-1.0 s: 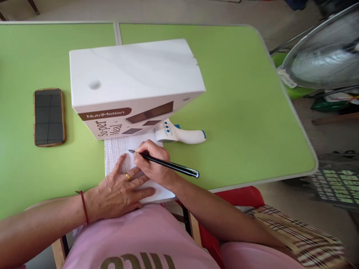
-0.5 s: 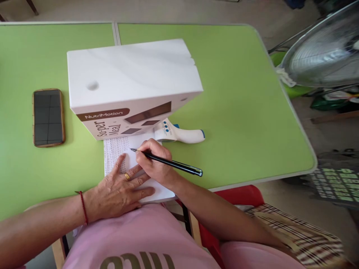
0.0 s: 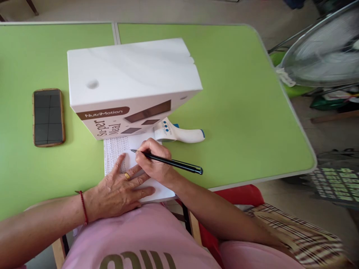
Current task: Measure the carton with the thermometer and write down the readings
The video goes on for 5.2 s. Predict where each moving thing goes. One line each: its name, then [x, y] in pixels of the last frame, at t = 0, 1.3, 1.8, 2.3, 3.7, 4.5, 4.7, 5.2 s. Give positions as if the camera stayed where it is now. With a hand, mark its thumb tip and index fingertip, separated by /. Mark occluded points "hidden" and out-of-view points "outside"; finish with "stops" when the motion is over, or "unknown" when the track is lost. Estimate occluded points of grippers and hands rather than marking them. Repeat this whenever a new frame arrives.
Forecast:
white NutriMotion carton: [132, 87] [132, 87] [132, 87] [132, 87] [125, 120] stops
white and blue infrared thermometer: [177, 134] [177, 134] [177, 134] [177, 134] [174, 128] [164, 178] [156, 175] [150, 177]
black pen: [167, 161] [196, 171] [162, 161] [163, 151] [175, 169] stops
left hand: [144, 203]/[154, 190] [144, 204]/[153, 190] [141, 193]/[152, 181] [127, 177]/[119, 175] [114, 149]/[99, 130] [115, 149]/[101, 133] [115, 149]/[102, 132] [115, 151]/[106, 132]
right hand: [138, 152]/[142, 157] [147, 151]/[147, 154] [161, 144]/[144, 140] [155, 162]/[147, 158] [175, 138]/[169, 122] [150, 192]/[147, 187] [142, 187]/[143, 184] [138, 190]/[136, 184]

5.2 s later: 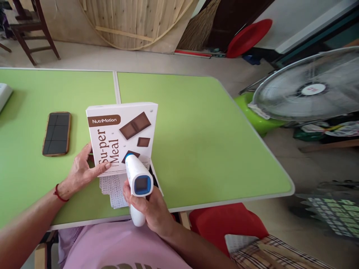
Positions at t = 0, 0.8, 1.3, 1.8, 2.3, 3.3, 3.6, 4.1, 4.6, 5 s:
white NutriMotion carton: [122, 138] [122, 138] [122, 138] [120, 138] [118, 138] [96, 112] [109, 115] [115, 113] stops
white and blue infrared thermometer: [138, 185] [138, 185] [138, 185] [170, 182] [158, 139] [159, 145] stops
black pen: [155, 176] [155, 176] [155, 176] [155, 176] [155, 176] [146, 164] [144, 160] [169, 185] [148, 181] [145, 163]
left hand: [111, 162]/[106, 147] [111, 163]/[106, 147] [111, 162]/[106, 148] [111, 161]/[103, 148] [110, 161]/[103, 150] [102, 148]/[95, 141] [99, 144]/[90, 134] [134, 213]/[146, 192] [139, 203]/[150, 192] [139, 203]/[144, 191]
right hand: [128, 197]/[128, 194] [127, 198]/[128, 195] [126, 198]/[128, 196] [155, 201]/[150, 186] [164, 144]/[153, 132] [144, 166]/[140, 165] [147, 166]/[134, 161] [170, 188]/[152, 162] [134, 182]/[133, 173] [129, 161]/[127, 157]

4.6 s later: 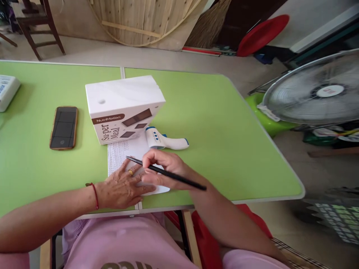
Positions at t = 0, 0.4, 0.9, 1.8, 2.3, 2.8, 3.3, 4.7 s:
black pen: [165, 173] [158, 159] [153, 155] [153, 156] [153, 155] [155, 156] [155, 157] [158, 157]
right hand: [141, 177]/[140, 168] [135, 157]/[133, 153] [133, 154]/[136, 159] [133, 154]/[136, 160] [133, 153]/[136, 158] [133, 154]/[137, 159] [134, 153]/[137, 159] [136, 152]/[139, 158]

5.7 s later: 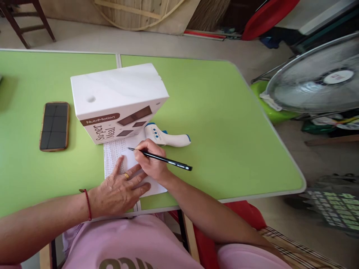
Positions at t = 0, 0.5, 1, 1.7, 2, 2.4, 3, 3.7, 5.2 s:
white NutriMotion carton: [118, 102] [118, 102] [118, 102] [125, 133] [122, 136] [123, 137] [124, 136] [125, 136] [123, 135]
white and blue infrared thermometer: [167, 138] [167, 138] [167, 138] [167, 138] [167, 138] [161, 137] [150, 189] [147, 190] [196, 148]
black pen: [160, 158] [155, 170] [146, 161] [150, 173] [150, 174] [150, 177] stops
left hand: [140, 194]/[149, 187] [137, 194]/[147, 191] [99, 142]/[79, 143] [109, 150]/[98, 135] [112, 153]/[104, 136] [111, 152]/[104, 133] [113, 154]/[104, 138] [113, 156]/[106, 139] [113, 155]/[105, 134]
right hand: [136, 150]/[138, 155] [155, 157]/[140, 154] [149, 172]/[144, 171] [149, 171]/[145, 173] [150, 170]/[146, 173] [166, 144]/[156, 129] [137, 207]/[133, 197] [135, 203]/[132, 204] [170, 164]/[173, 145]

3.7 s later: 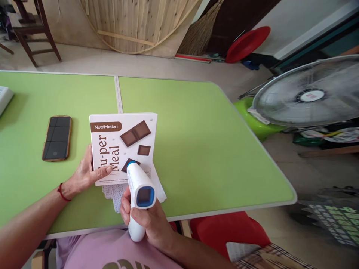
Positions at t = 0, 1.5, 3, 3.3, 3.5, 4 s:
white NutriMotion carton: [123, 148] [121, 146] [108, 124] [118, 130] stops
white and blue infrared thermometer: [140, 197] [184, 160] [162, 157] stops
black pen: [146, 187] [146, 187] [138, 171] [141, 186] [150, 192] [152, 183]
left hand: [111, 166]/[105, 149] [111, 166]/[105, 145] [103, 150]/[96, 140] [104, 153]/[84, 131] [111, 175]/[109, 175] [130, 211]/[138, 184]
right hand: [130, 211]/[129, 213] [165, 174]/[167, 156] [145, 179]/[130, 171] [151, 195]/[128, 179] [163, 206]/[136, 183] [130, 180]/[124, 179]

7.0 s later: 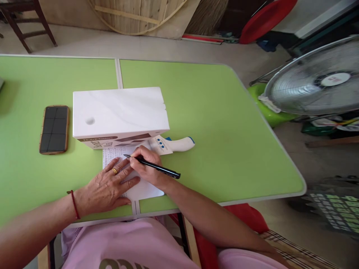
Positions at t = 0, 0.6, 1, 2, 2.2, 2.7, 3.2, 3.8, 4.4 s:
white NutriMotion carton: [120, 119] [120, 119] [120, 119] [120, 119] [120, 119] [120, 119] [120, 119] [118, 120] [122, 136]
black pen: [153, 165] [153, 165] [155, 165] [154, 165] [154, 165] [156, 162] [156, 178] [148, 162] [148, 174]
left hand: [129, 203]/[138, 179] [129, 203]/[138, 178] [131, 202]/[138, 179] [131, 203]/[138, 179] [130, 203]/[138, 179] [130, 202]/[138, 179] [130, 200]/[138, 179] [108, 147]/[96, 129] [113, 156]/[100, 139]
right hand: [131, 157]/[135, 163] [132, 157]/[136, 162] [134, 156]/[137, 161] [133, 156]/[136, 161] [132, 156]/[136, 161] [134, 155]/[137, 160] [160, 164]/[143, 161] [149, 175]/[143, 173] [147, 176]/[143, 175]

